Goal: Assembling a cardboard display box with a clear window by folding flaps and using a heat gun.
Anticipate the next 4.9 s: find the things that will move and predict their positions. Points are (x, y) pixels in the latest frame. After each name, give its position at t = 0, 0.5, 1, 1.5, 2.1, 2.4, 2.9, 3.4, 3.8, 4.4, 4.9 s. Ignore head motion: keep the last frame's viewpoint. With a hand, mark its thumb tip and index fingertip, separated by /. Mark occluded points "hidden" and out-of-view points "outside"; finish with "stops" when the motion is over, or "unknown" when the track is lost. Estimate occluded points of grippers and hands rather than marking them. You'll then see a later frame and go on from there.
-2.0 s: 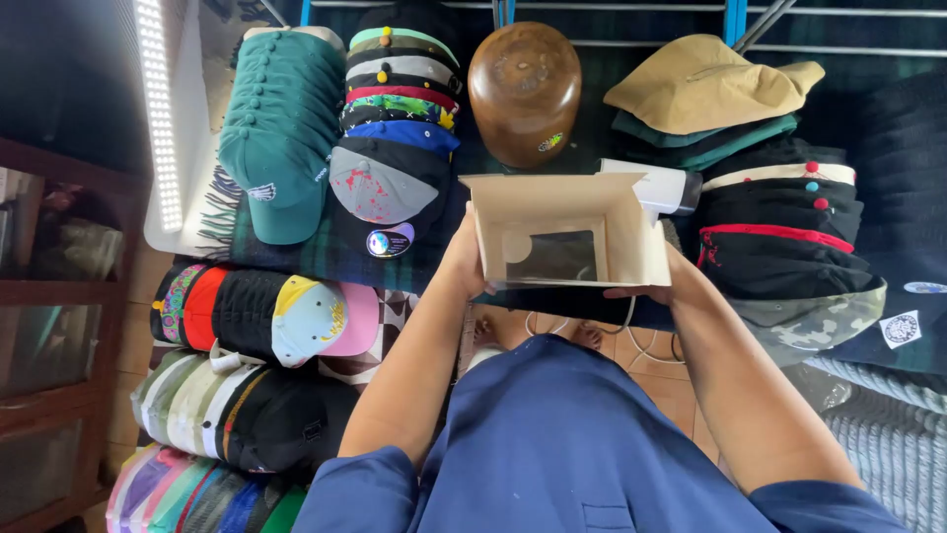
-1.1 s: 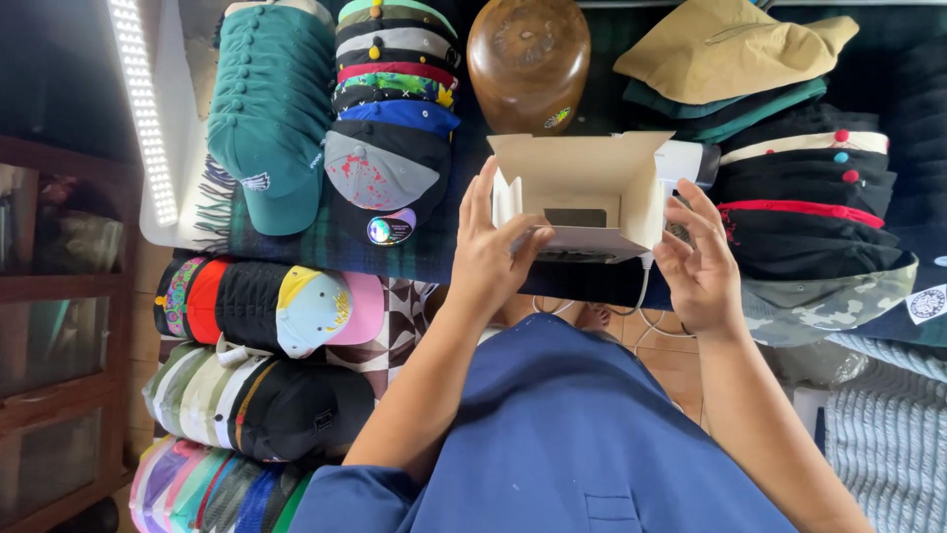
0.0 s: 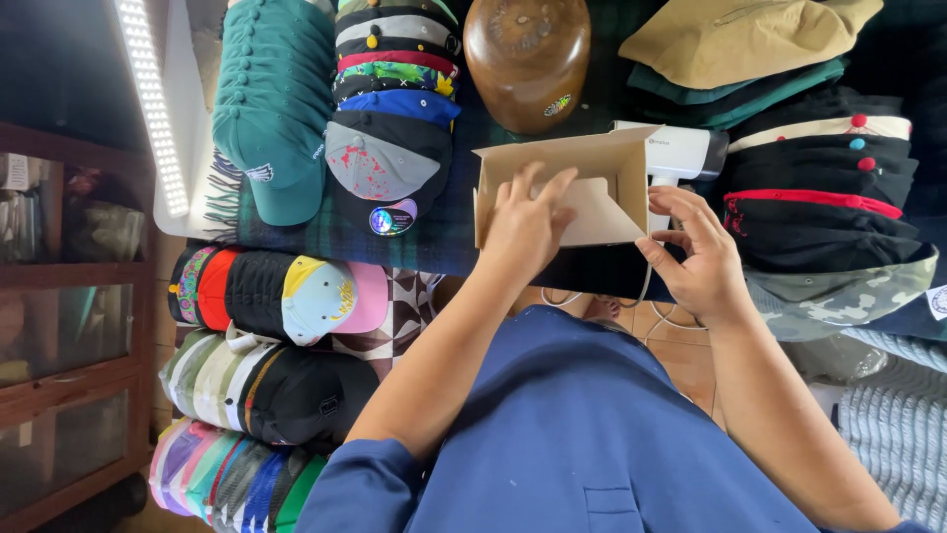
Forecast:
left hand: (574, 210)/(571, 170) (579, 249)/(580, 242) (529, 274)/(529, 266) (550, 262)/(540, 232) (543, 234)/(533, 205) (541, 236)/(532, 210) (548, 251)/(539, 235) (546, 266)/(548, 251) (543, 264)/(539, 247) (550, 262)/(540, 233) (538, 251)/(492, 175)
right hand: (638, 240)/(656, 198) (656, 229)/(674, 184) (626, 242)/(620, 212) (617, 261)/(617, 225) (636, 241)/(628, 171) (617, 236)/(602, 183) (621, 240)/(632, 217) (630, 234)/(625, 208) (631, 229)/(621, 206) (627, 172)/(632, 160) (659, 177)/(648, 111)

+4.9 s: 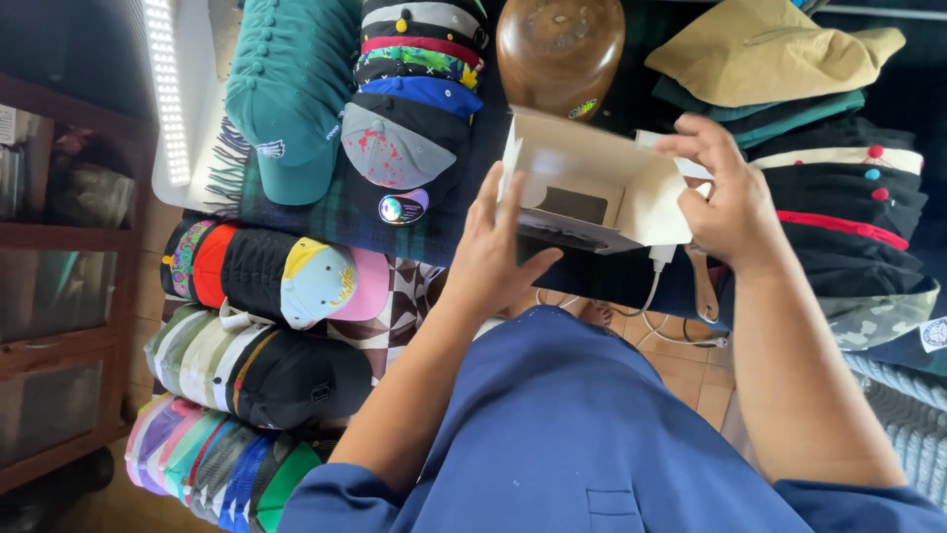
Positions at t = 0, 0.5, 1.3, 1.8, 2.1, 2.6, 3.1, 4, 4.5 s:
white cardboard display box with clear window: (592, 181) (580, 195) (577, 204) (579, 201) (578, 210) (581, 199) stops
left hand: (555, 254)/(519, 174) (520, 202)/(510, 170) (546, 248)/(558, 204) (547, 205)/(512, 133) (548, 215)/(500, 142) (538, 250)/(513, 173) (548, 215)/(552, 192) (561, 254)/(559, 212) (552, 255)/(512, 158)
right hand: (686, 191)/(682, 124) (653, 191)/(631, 186) (612, 220)/(609, 172) (616, 212)/(622, 163) (618, 220)/(625, 158) (667, 246)/(670, 189) (623, 233)/(601, 213) (600, 253)/(599, 223) (617, 255)/(695, 172)

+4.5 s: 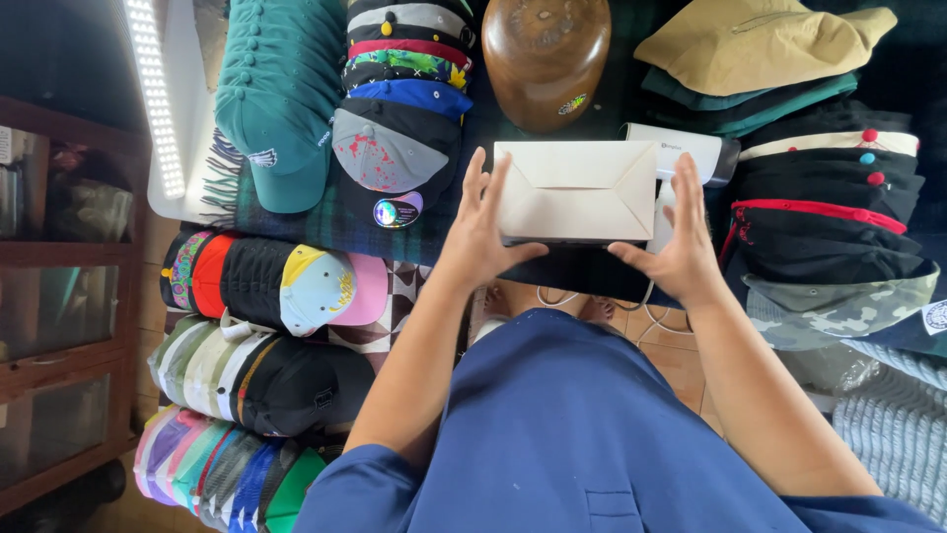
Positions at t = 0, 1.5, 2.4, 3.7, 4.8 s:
white cardboard display box with clear window: (576, 192) (516, 144) outside hidden hidden
left hand: (547, 251)/(502, 156) (386, 164)/(423, 99) (511, 157)/outside outside outside
right hand: (612, 248)/(688, 161) (611, 202)/(621, 131) (792, 228)/outside unknown

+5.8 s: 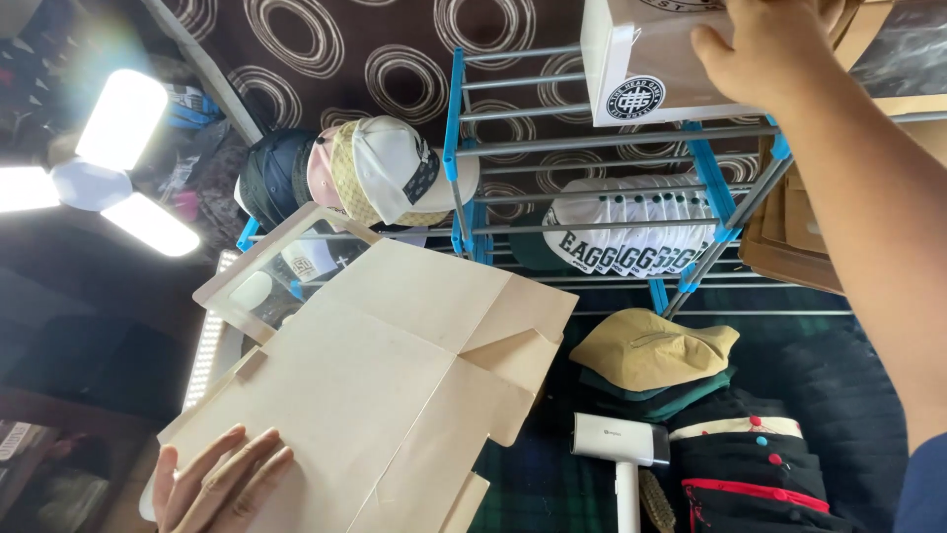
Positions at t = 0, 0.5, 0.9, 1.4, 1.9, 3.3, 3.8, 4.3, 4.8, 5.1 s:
white cardboard display box with clear window: (681, 53) (631, 51) (546, 60) (554, 61) (541, 65) (520, 125) hidden hidden hidden hidden
white cardboard display box with clear window: (370, 385) (370, 398) (386, 409) (378, 429) (387, 434) (466, 399) (422, 434) outside (533, 492) (577, 494)
left hand: (246, 484)/(289, 451) (243, 514)/(288, 478) (281, 527)/(313, 490) (286, 522)/(307, 491) (298, 528)/(321, 498) outside/(310, 472) (362, 529)/(358, 448) outside/(433, 480) outside/(541, 492) outside/(452, 525)
right hand: (698, 31)/outside (702, 29)/outside (623, 51)/(603, 15) (633, 48)/(613, 11) (629, 54)/(597, 14) (591, 391)/(600, 403) outside/(488, 395) (537, 476)/(521, 407) (646, 452)/(593, 437) (639, 484)/(631, 460)

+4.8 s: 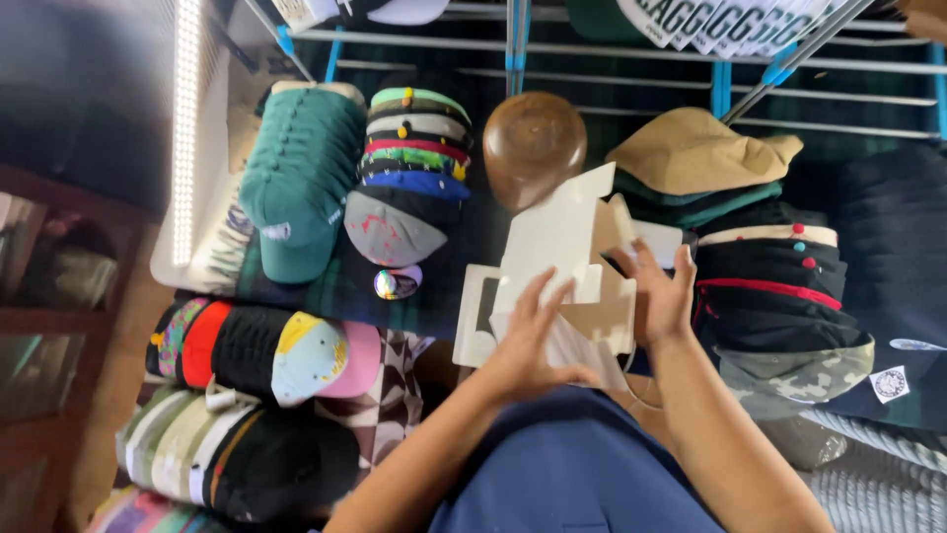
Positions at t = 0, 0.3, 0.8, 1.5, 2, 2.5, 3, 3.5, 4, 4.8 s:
white cardboard display box with clear window: (559, 281) (589, 294) (586, 280) (570, 209) (542, 251) (549, 246) (549, 235) (550, 231) stops
left hand: (594, 387)/(572, 280) (492, 322)/(462, 314) (503, 292)/(514, 298) (531, 272)/(512, 263) (507, 298)/(483, 270) (501, 284)/(459, 237) (500, 287)/(484, 242) (491, 266)/(492, 246) (490, 259)/(489, 245) (495, 275)/(487, 258)
right hand: (686, 252)/(626, 238) (654, 289)/(648, 269) (682, 292)/(673, 251) (639, 285)/(663, 230) (608, 296)/(621, 263) (612, 284)/(614, 245) (608, 275)/(603, 247) (610, 254)/(601, 235) (607, 248)/(592, 229) (619, 253)/(600, 239)

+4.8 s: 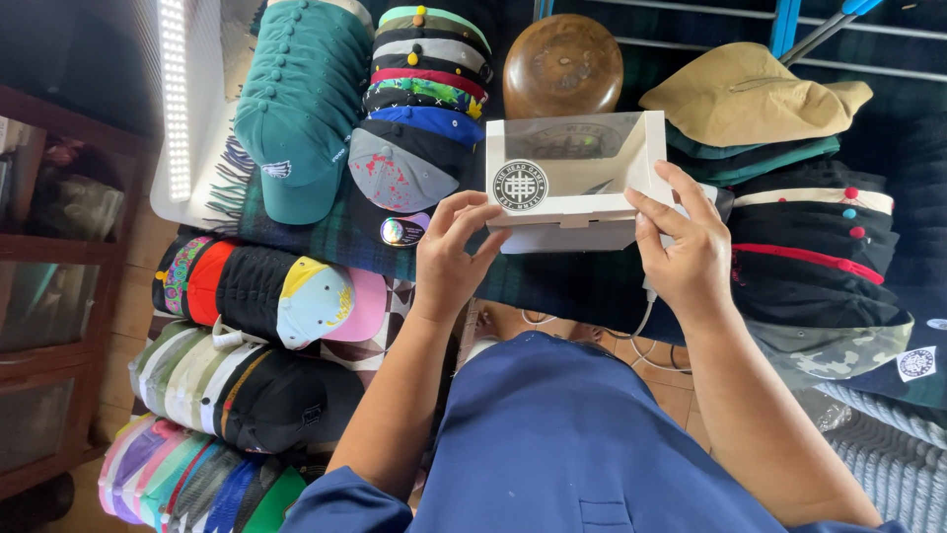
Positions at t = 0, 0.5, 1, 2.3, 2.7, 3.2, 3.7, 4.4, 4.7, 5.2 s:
white cardboard display box with clear window: (576, 178) (575, 179) (569, 179) (569, 182) (574, 183) (656, 201) (704, 256) (646, 281) (595, 295) (571, 248)
left hand: (508, 228)/(501, 209) (506, 222)/(500, 207) (548, 228)/(541, 227) (557, 228)/(523, 193) (531, 224)/(475, 118) (594, 196)/(578, 122) (717, 209)/(692, 185) (560, 229)/(560, 214) (525, 254)/(532, 273) (494, 214)/(501, 235)
right hand: (647, 210)/(628, 193) (634, 214)/(626, 196) (624, 215)/(624, 197) (627, 224)/(644, 193) (602, 221)/(655, 116) (761, 197)/(761, 123) (822, 211)/(798, 169) (744, 176)/(676, 198) (650, 218)/(633, 225) (650, 231)/(616, 243)

